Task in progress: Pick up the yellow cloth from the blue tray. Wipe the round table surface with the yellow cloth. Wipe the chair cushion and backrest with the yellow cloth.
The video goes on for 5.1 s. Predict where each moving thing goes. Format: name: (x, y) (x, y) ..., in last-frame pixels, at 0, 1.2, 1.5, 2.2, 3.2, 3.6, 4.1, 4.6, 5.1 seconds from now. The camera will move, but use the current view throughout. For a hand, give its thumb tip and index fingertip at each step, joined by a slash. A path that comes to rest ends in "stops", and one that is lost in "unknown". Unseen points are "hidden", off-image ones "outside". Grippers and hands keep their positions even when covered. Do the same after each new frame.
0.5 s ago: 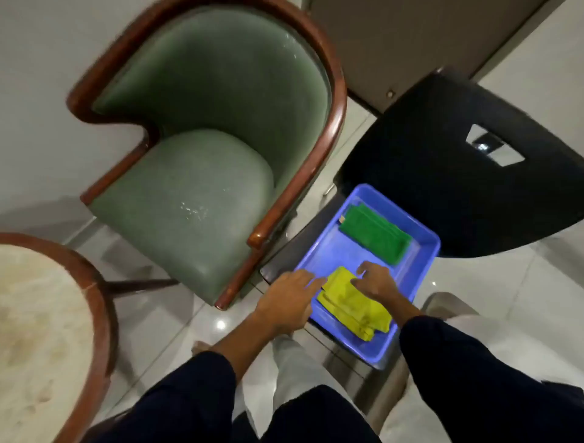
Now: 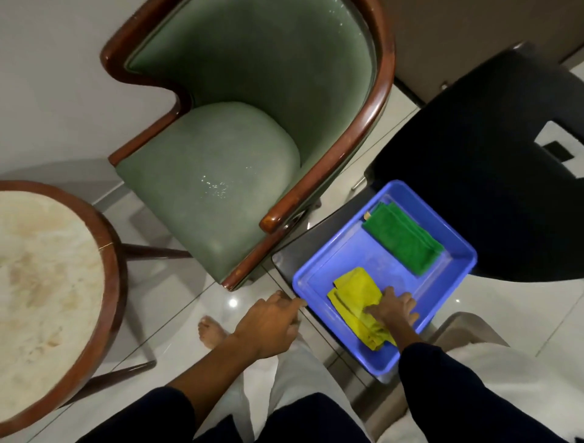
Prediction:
yellow cloth: (361, 307) (81, 229) (24, 221) (97, 258) (237, 134) (204, 178) (194, 230) (205, 188) (356, 31)
left hand: (293, 321)/(302, 297) (31, 283)/(9, 273) (7, 286)/(1, 275) (85, 269)/(70, 254) (150, 186)/(143, 168) (148, 183)/(146, 168) (182, 218)/(185, 196) (194, 185)/(195, 179) (315, 27)/outside
right hand: (364, 309)/(380, 297) (57, 242)/(84, 214) (12, 252)/(9, 222) (126, 257)/(133, 245) (242, 149)/(256, 136) (190, 193)/(202, 175) (207, 236)/(214, 221) (220, 187)/(227, 174) (369, 13)/outside

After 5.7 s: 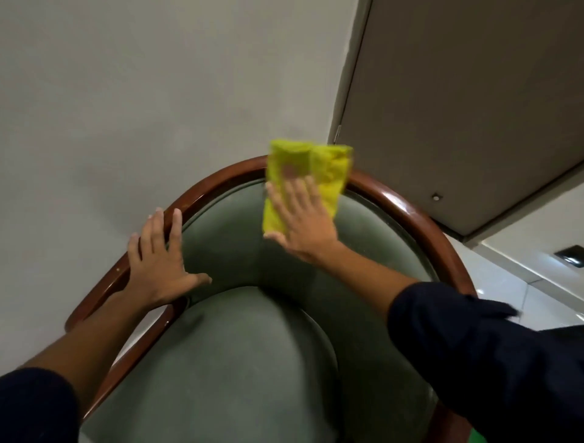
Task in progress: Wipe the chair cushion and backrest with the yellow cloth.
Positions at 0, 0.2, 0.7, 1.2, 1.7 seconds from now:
yellow cloth: (306, 185) (279, 196) (436, 311) outside outside
left hand: (213, 276)/(176, 211) (213, 274)/(177, 215) (207, 292)/(168, 231) outside outside
right hand: (270, 233)/(274, 185) (283, 238)/(251, 209) (402, 361)/(401, 320) outside outside

